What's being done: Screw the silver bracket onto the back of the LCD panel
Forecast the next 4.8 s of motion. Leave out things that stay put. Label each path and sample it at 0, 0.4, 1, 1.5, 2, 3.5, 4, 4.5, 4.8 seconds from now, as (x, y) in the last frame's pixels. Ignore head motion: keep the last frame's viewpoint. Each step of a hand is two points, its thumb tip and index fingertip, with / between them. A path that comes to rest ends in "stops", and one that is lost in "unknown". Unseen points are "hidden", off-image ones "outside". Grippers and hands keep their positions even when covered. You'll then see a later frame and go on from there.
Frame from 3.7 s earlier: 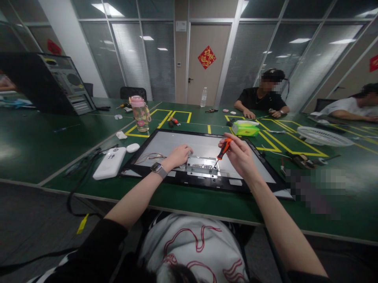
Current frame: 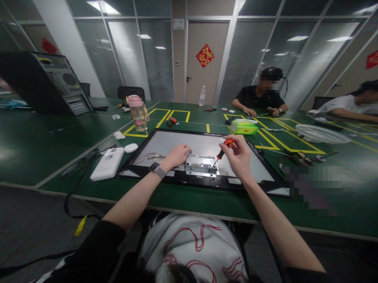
right hand: (223, 144)/(223, 138) (222, 143)/(221, 136) (219, 140)/(213, 133) (221, 141)/(217, 136) (226, 139)/(221, 138) (228, 140)/(223, 137) (224, 143)/(221, 135) (227, 142)/(222, 135) (224, 144)/(223, 138)

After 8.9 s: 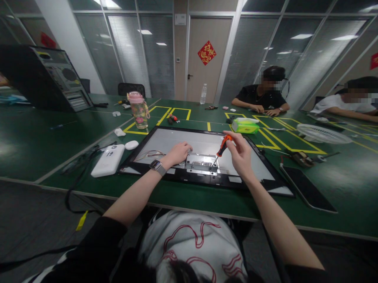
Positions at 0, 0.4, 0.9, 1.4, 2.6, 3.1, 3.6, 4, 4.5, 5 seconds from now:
orange and black screwdriver: (221, 150) (221, 150) (214, 149) (209, 151) (199, 149) (202, 149) stops
right hand: (227, 142)/(224, 133) (224, 143)/(223, 133) (224, 141)/(227, 133) (216, 146)/(216, 137) (206, 138)/(198, 135) (210, 135)/(203, 134) stops

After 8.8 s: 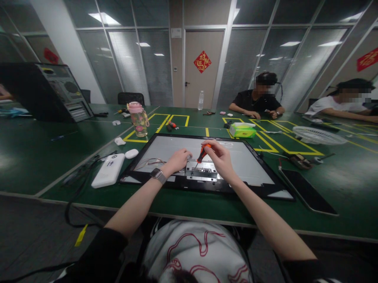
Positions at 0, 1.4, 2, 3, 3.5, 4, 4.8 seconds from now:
right hand: (206, 148)/(202, 146) (205, 151)/(198, 145) (207, 149)/(200, 138) (204, 149)/(200, 144) (207, 145)/(202, 143) (209, 144)/(202, 138) (204, 149)/(200, 143)

